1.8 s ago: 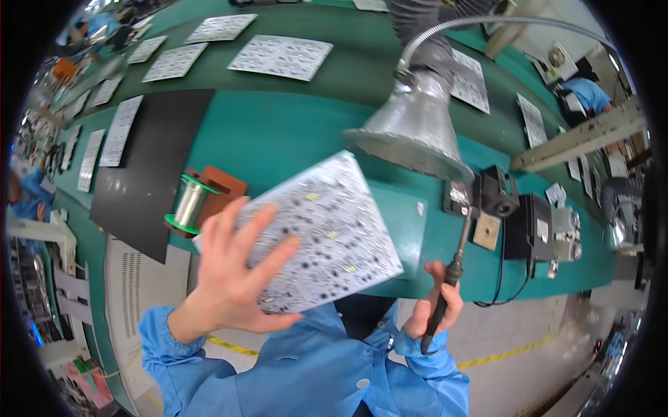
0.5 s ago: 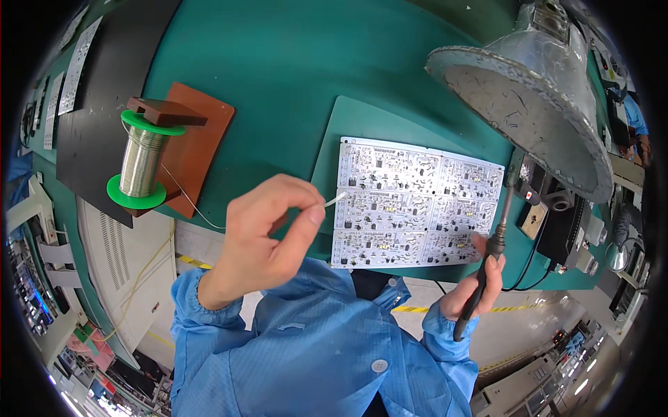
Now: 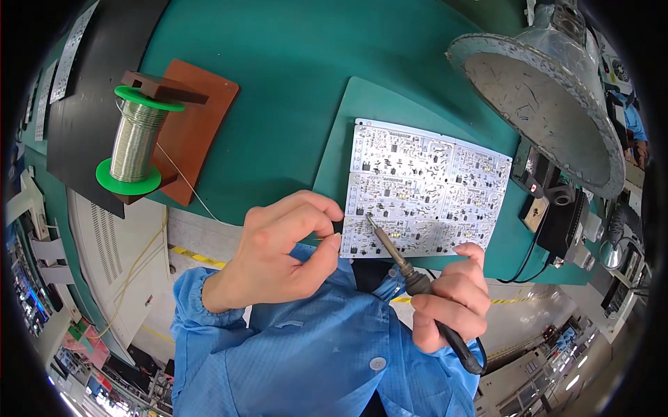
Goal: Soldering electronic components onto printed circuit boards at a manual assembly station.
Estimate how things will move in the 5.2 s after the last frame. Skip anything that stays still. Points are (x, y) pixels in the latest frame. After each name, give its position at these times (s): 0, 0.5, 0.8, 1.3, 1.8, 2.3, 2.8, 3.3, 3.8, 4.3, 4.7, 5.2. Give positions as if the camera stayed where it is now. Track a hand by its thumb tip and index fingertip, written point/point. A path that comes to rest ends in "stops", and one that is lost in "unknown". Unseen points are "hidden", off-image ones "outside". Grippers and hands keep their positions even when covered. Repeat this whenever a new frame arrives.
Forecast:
black-handled soldering iron: (423, 289) (415, 293) (424, 291) (434, 275) (442, 269) (447, 267) (442, 265) (444, 257) (438, 251) (454, 236) (457, 229) (457, 227)
strand of solder wire: (230, 224) (231, 224) (230, 224) (240, 220) (242, 220) (240, 220) (242, 216) (238, 207) (237, 204) (244, 198) stops
left hand: (329, 237)/(324, 239) (332, 236)/(329, 235) (330, 238)/(325, 238) (340, 229)/(343, 222) (347, 224)/(351, 219) (340, 221)/(344, 216) (345, 217)/(352, 211) (338, 200)/(342, 192) (338, 196)/(345, 189) (349, 187)/(354, 181) stops
right hand: (414, 310)/(412, 301) (405, 316)/(402, 304) (414, 312)/(413, 303) (430, 298)/(433, 282) (438, 289)/(442, 275) (445, 291)/(448, 275) (438, 286)/(442, 271) (439, 281)/(442, 264) (431, 272)/(434, 255) (453, 255)/(457, 240) (456, 247)/(460, 233) (457, 247)/(460, 231)

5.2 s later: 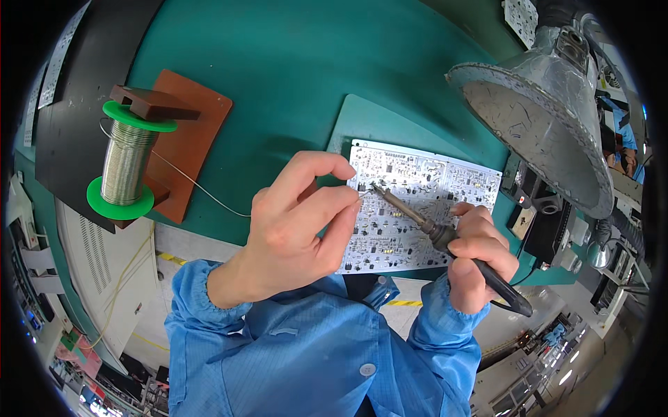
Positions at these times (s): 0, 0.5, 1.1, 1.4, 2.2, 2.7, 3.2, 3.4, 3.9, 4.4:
black-handled soldering iron: (449, 244) (450, 245) (448, 247) (453, 239) (483, 249) (436, 229) (474, 244) (512, 254) (493, 239) (475, 274)
strand of solder wire: (240, 216) (242, 210) (243, 211) (235, 202) (220, 213) (229, 203) (227, 205) (222, 216) (233, 223) (248, 223)
left hand: (346, 204)/(350, 200) (345, 200)/(349, 198) (348, 196)/(353, 195) (340, 169)/(345, 168) (323, 182)/(320, 188) (337, 178)/(336, 175) (331, 189)/(332, 187) (322, 203)/(320, 204) (330, 218)/(327, 216) (351, 233)/(361, 230)
right hand: (449, 263)/(452, 247) (449, 272)/(452, 249) (447, 269)/(448, 250) (444, 263)/(452, 243) (480, 275)/(484, 254) (424, 238)/(435, 227) (464, 263)/(470, 241) (507, 279)/(516, 251) (467, 248)/(498, 232) (462, 297)/(471, 277)

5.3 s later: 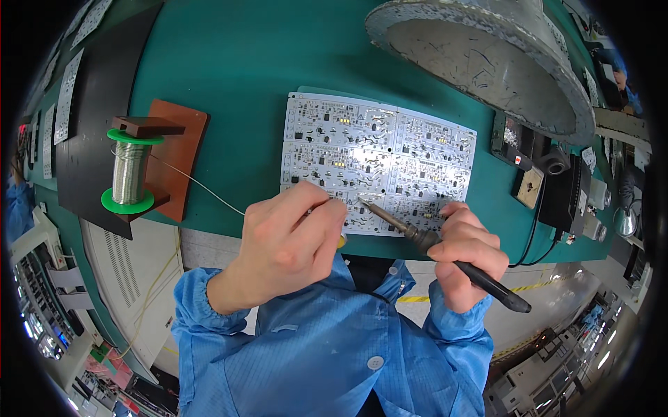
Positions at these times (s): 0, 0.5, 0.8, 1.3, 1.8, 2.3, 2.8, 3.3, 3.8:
black-handled soldering iron: (437, 249) (465, 256) (462, 256) (464, 254) (474, 227) (472, 223) (480, 216) (481, 204) (481, 207)
strand of solder wire: (237, 211) (256, 208) (268, 203) (266, 203) (268, 164) (264, 164) (273, 154) stops
left hand: (331, 217)/(339, 211) (356, 228)/(366, 221) (366, 219)/(379, 213) (362, 217)/(376, 212) (367, 183)/(381, 174) (362, 176)/(375, 172) (375, 170)/(385, 166) (373, 168)/(387, 161) (374, 165)/(387, 161)
right hand: (436, 265)/(434, 251) (460, 272)/(463, 260) (455, 268)/(459, 259) (459, 266)/(461, 259) (471, 239)/(473, 230) (463, 234)/(466, 223) (476, 227)/(479, 217) (479, 217)/(483, 203) (478, 217)/(480, 205)

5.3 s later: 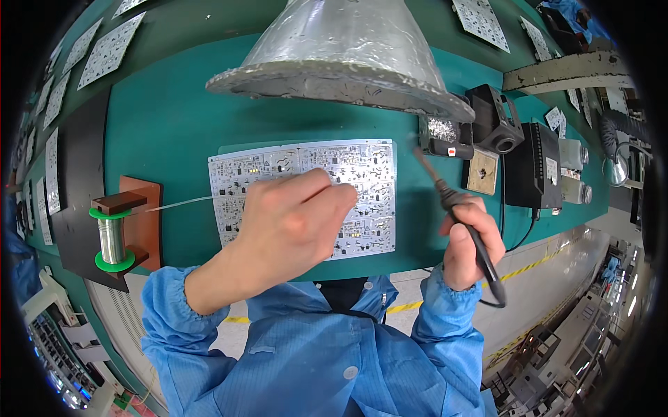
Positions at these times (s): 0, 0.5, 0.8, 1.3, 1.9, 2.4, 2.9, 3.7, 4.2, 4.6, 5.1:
black-handled soldering iron: (456, 211) (444, 193) (447, 189) (456, 202) (444, 223) (448, 222) (456, 193) (433, 199) (443, 228) (422, 271) (414, 272)
strand of solder wire: (224, 196) (203, 181) (203, 181) (209, 190) (214, 196) (217, 208) (210, 210) (160, 249) (149, 261) (213, 240) (218, 241)
left hand: (336, 204)/(341, 206) (343, 168)/(344, 169) (345, 165)/(347, 166) (344, 186)/(344, 189) (346, 195)/(342, 199) (330, 200)/(330, 200) (315, 222)/(320, 220) (205, 191)/(206, 190) (205, 229)/(206, 222) (322, 243)/(321, 243) (321, 241)/(323, 241)
right hand: (453, 233)/(454, 205) (446, 211)/(440, 190) (453, 204)/(442, 183) (460, 218)/(451, 197) (446, 237)/(441, 219) (450, 236)/(445, 219) (439, 201)/(453, 178) (408, 204)/(426, 175) (443, 272)/(450, 219) (417, 288)/(421, 268) (405, 289)/(410, 272)

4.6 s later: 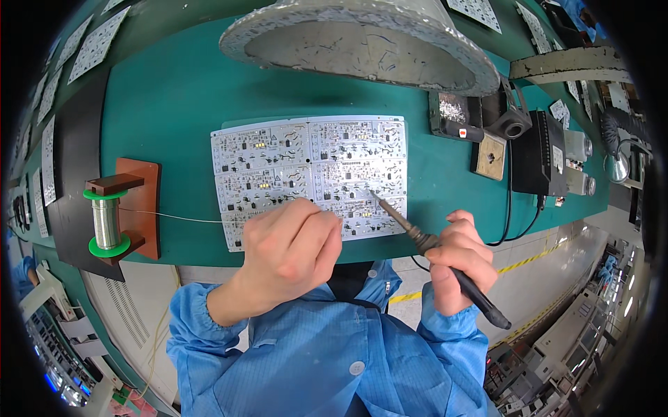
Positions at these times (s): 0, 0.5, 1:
strand of solder wire: (213, 221) (219, 222) (190, 241)
left hand: (329, 224)/(330, 223) (329, 222)/(332, 221) (275, 219)/(283, 202)

